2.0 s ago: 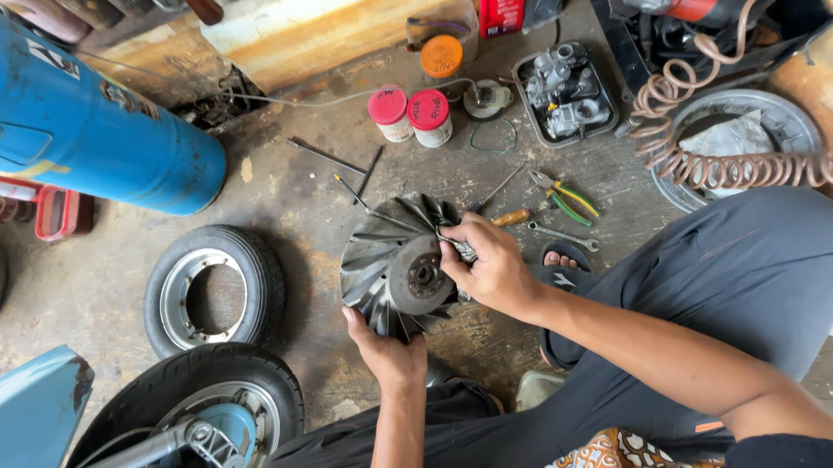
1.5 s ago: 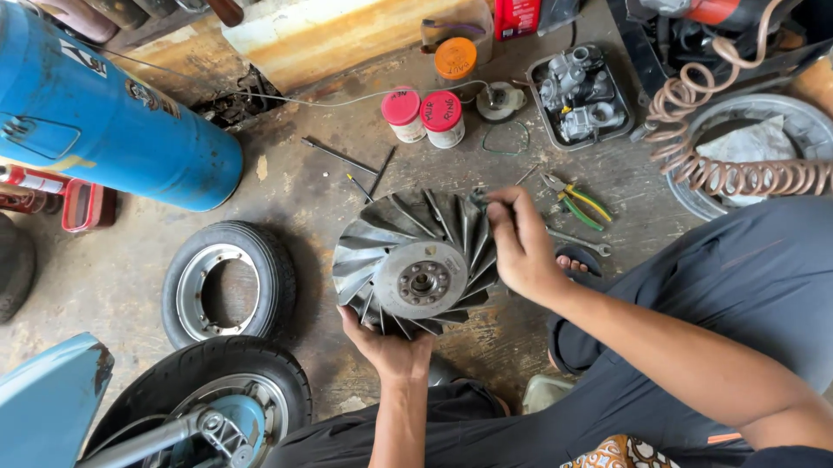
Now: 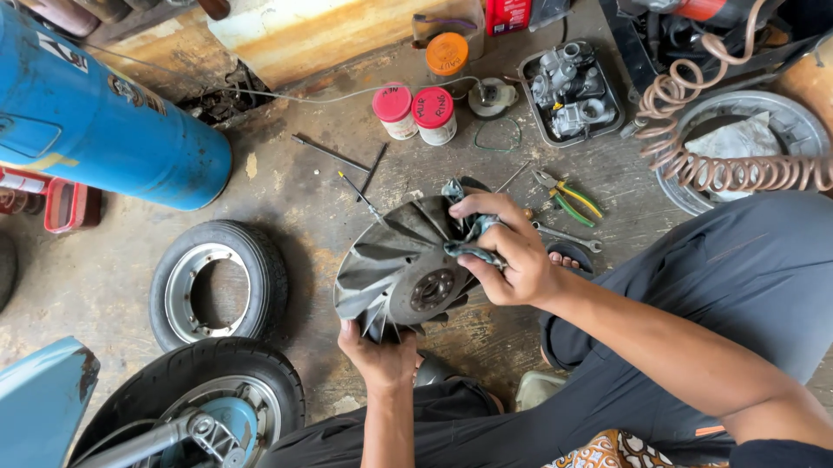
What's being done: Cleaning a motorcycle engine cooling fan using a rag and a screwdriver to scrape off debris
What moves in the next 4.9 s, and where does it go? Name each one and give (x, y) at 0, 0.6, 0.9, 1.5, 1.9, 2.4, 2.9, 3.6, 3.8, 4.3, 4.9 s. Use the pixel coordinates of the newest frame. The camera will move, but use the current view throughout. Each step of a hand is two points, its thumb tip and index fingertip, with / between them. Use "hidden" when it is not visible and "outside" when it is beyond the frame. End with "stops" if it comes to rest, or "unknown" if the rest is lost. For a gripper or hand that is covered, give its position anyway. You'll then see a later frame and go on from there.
finned metal cooling fan: (406, 269) (418, 266) (421, 273) (426, 274) (431, 273) (432, 270) (432, 270) (426, 269) (426, 270) (421, 268) (429, 270)
dirty gray-blue rag: (474, 231) (492, 218) (485, 215) (474, 224) (485, 226) (490, 220) (481, 215) (482, 217) (485, 213) (479, 241) (480, 253)
left hand: (347, 316)/(370, 277) (375, 326)/(391, 288) (389, 330)/(402, 290) (409, 331)/(405, 292) (406, 324)/(407, 290) (402, 319)/(403, 289) (400, 320)/(404, 289) (396, 317)/(403, 290) (398, 318)/(404, 287) (393, 319)/(400, 287) (405, 322)/(403, 289)
right hand: (460, 256)/(488, 260) (510, 201)/(503, 200) (463, 230)/(457, 187) (473, 235)/(456, 186) (482, 251)/(456, 200) (490, 184)/(490, 194) (482, 250)/(468, 168) (475, 236)/(466, 223) (470, 234)/(466, 220) (461, 238)/(461, 230) (467, 232)/(443, 196)

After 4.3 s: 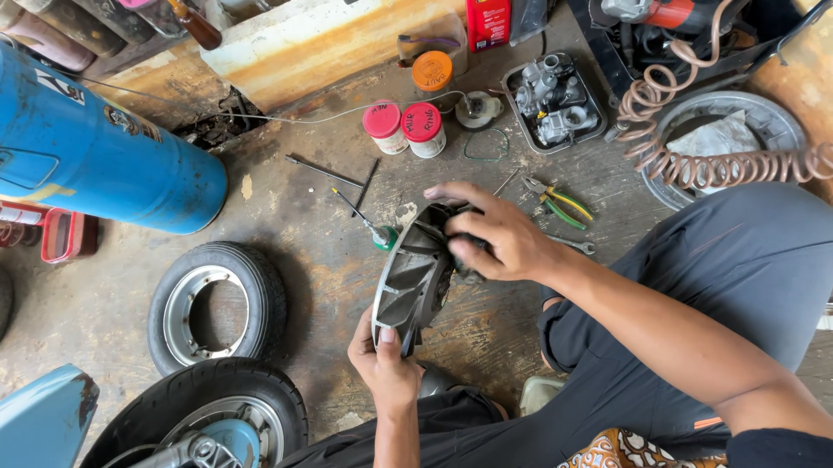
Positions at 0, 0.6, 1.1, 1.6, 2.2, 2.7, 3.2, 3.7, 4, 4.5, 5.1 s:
finned metal cooling fan: (414, 277) (421, 278) (419, 279) (417, 279) (419, 282) (425, 285) (430, 283) (429, 285) (420, 285) (421, 284) (429, 294)
dirty gray-blue rag: (469, 247) (471, 260) (467, 258) (465, 256) (486, 274) (467, 243) (486, 272) (471, 254) (497, 239) (477, 249) (468, 269)
left hand: (387, 329)/(394, 297) (400, 331)/(397, 299) (396, 322)/(397, 297) (395, 324)/(397, 299) (397, 319)/(401, 299) (408, 331)/(401, 300) (413, 333)/(409, 299) (409, 335)/(405, 302) (378, 336)/(394, 314) (392, 334)/(400, 303) (411, 332)/(409, 301)
right hand: (451, 246)/(450, 237) (457, 239)/(431, 205) (448, 235)/(458, 203) (454, 232)/(441, 213) (454, 228)/(447, 218) (464, 244)/(437, 223) (461, 232)/(441, 214) (460, 225)/(443, 212) (509, 157)/(469, 176) (472, 236)/(492, 214) (460, 248)/(439, 225)

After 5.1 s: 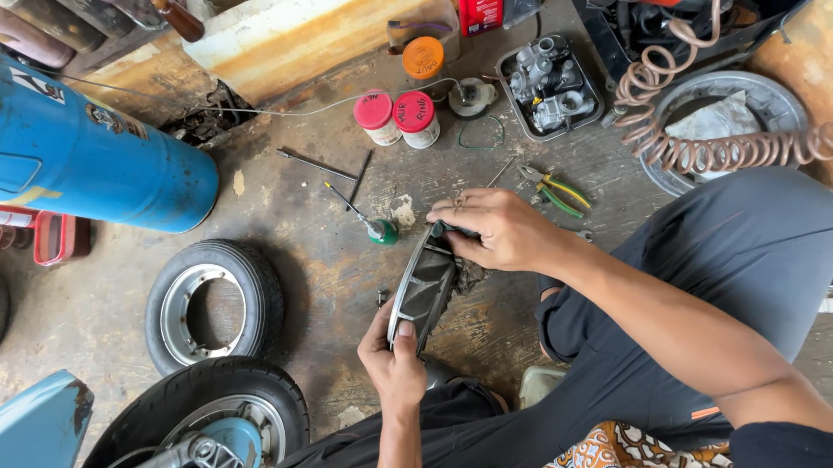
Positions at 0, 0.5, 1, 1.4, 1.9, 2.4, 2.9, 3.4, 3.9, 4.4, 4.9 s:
finned metal cooling fan: (424, 286) (424, 283) (437, 275) (434, 277) (425, 279) (416, 279) (423, 278) (430, 277) (428, 281) (433, 274) (437, 274)
dirty gray-blue rag: (463, 260) (479, 272) (505, 213) (481, 215) (459, 247) (439, 247) (467, 250) (494, 249) (447, 253) (475, 255) (444, 283)
left hand: (407, 325)/(405, 294) (404, 319)/(418, 323) (387, 317)/(404, 291) (387, 315)/(406, 297) (388, 315)/(408, 294) (379, 317)/(397, 288) (392, 325)/(407, 293) (392, 324)/(414, 294) (399, 315)/(422, 294) (408, 309)/(423, 285) (414, 312)/(429, 290)
right hand: (454, 239)/(432, 216) (440, 225)/(426, 212) (496, 134)/(497, 123) (475, 187)/(471, 166) (465, 230)/(463, 222) (435, 282)/(415, 237) (432, 277)/(479, 259) (483, 245)/(500, 236) (432, 290)/(444, 265) (474, 270)/(462, 253) (426, 314)/(418, 287)

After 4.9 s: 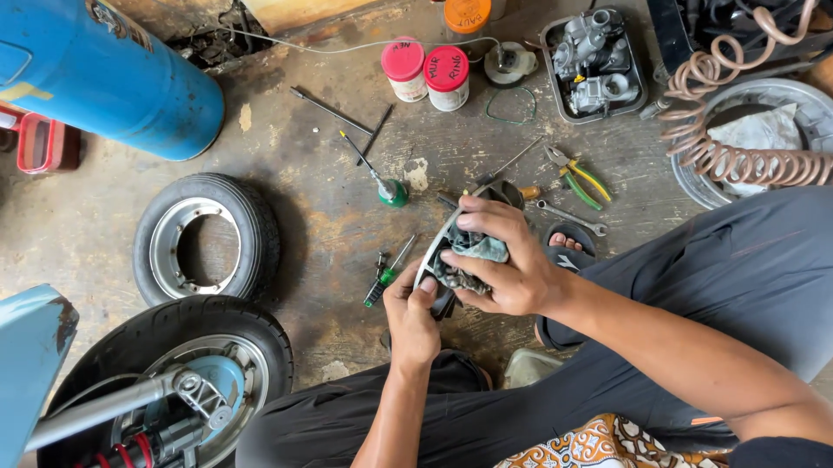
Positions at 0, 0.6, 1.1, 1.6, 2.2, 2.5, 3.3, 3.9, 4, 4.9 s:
finned metal cooling fan: (458, 247) (455, 233) (446, 236) (454, 235) (444, 246) (447, 243) (441, 236) stops
dirty gray-blue rag: (471, 256) (456, 244) (453, 247) (443, 242) (469, 245) (456, 248) (427, 256) (483, 228) (492, 222) (444, 239)
left hand: (430, 282)/(447, 262) (438, 281)/(447, 256) (417, 271)/(431, 249) (403, 256)/(444, 276) (387, 251)/(436, 248) (393, 249)/(427, 248) (390, 243)/(425, 260) (388, 248)/(407, 245) (384, 249)/(403, 245) (387, 244)/(423, 255)
right hand: (448, 286)/(443, 257) (450, 259)/(428, 252) (461, 255)/(456, 241) (442, 258)/(421, 251) (488, 222)/(457, 219) (453, 258)/(443, 234) (435, 277)/(415, 253) (500, 202)/(480, 207) (512, 192)/(495, 192) (447, 258)/(420, 247)

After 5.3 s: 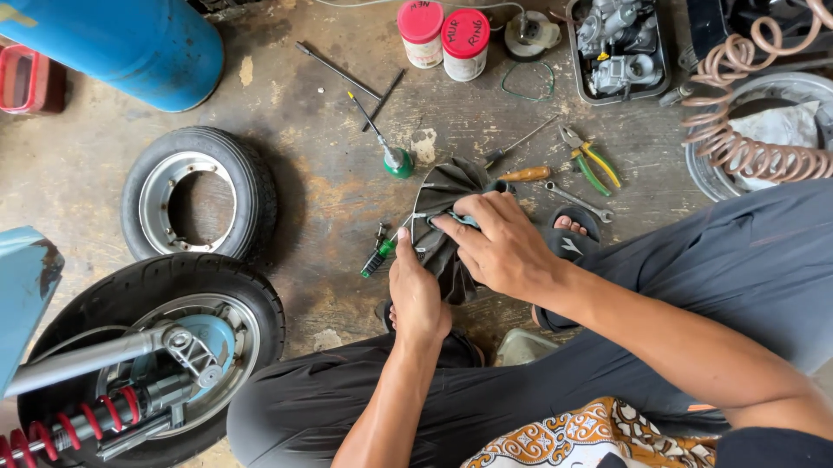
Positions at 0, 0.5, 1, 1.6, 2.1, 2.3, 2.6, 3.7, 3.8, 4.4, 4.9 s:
finned metal cooling fan: (453, 224) (456, 224) (456, 231) (459, 225) (456, 227) (453, 227) (453, 229) (455, 231) (430, 217) (330, 229) (324, 230)
dirty gray-blue rag: (461, 221) (472, 222) (509, 231) (519, 214) (503, 201) (489, 210) (489, 210) (533, 205) (554, 181) (466, 274) (470, 287)
left hand: (401, 213)/(437, 231) (402, 221)/(436, 230) (400, 213)/(420, 228) (379, 203)/(425, 211) (390, 200)/(438, 207) (387, 199)/(433, 208) (388, 199)/(433, 209) (382, 213)/(432, 207) (358, 217)/(402, 196) (252, 212)/(289, 209) (243, 219)/(287, 213)
right hand: (461, 233)/(438, 220) (462, 233)/(443, 218) (522, 196)/(480, 188) (515, 199)/(493, 193) (501, 198)/(484, 192) (478, 214)/(467, 204) (478, 209)/(465, 206) (498, 189)/(497, 182) (559, 135)/(554, 116) (486, 269)/(478, 253) (475, 217)/(471, 208)

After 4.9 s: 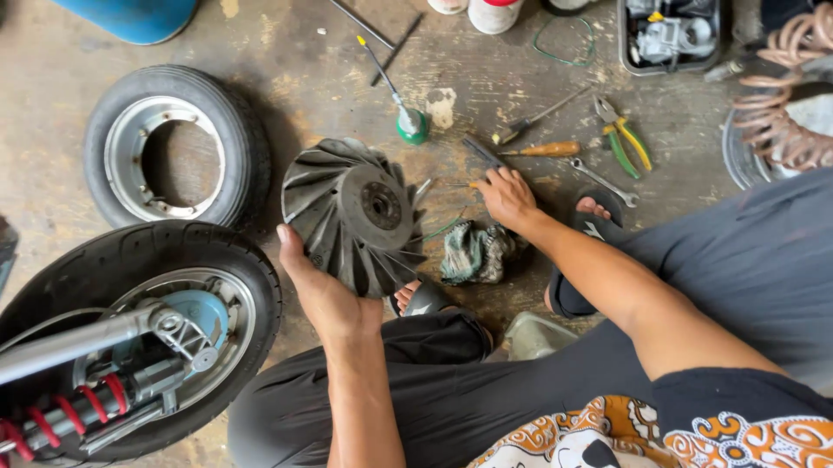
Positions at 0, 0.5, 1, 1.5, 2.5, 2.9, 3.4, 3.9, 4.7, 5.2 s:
finned metal cooling fan: (353, 216) (399, 209) (485, 231) (530, 250) (499, 233) (512, 234) (509, 229) stops
yellow-handled flat screwdriver: (476, 185) (524, 67) outside (758, 175) (785, 189) (707, 188) (682, 169) (668, 162) (671, 161) (661, 164)
left hand: (267, 204)/(307, 193) (279, 228)/(342, 192) (368, 271)/(409, 216) (431, 286)/(471, 233) (412, 265)/(444, 223) (423, 266)/(457, 224) (421, 266)/(451, 225) (420, 269)/(453, 224) stops
right hand: (486, 195)/(482, 185) (526, 85)/(529, 72) outside (805, 196)/(823, 156) (821, 198)/(780, 167) (669, 197)/(679, 165) (652, 175)/(659, 158) (638, 165)/(650, 152) (635, 163)/(653, 146) (619, 173)/(639, 153)

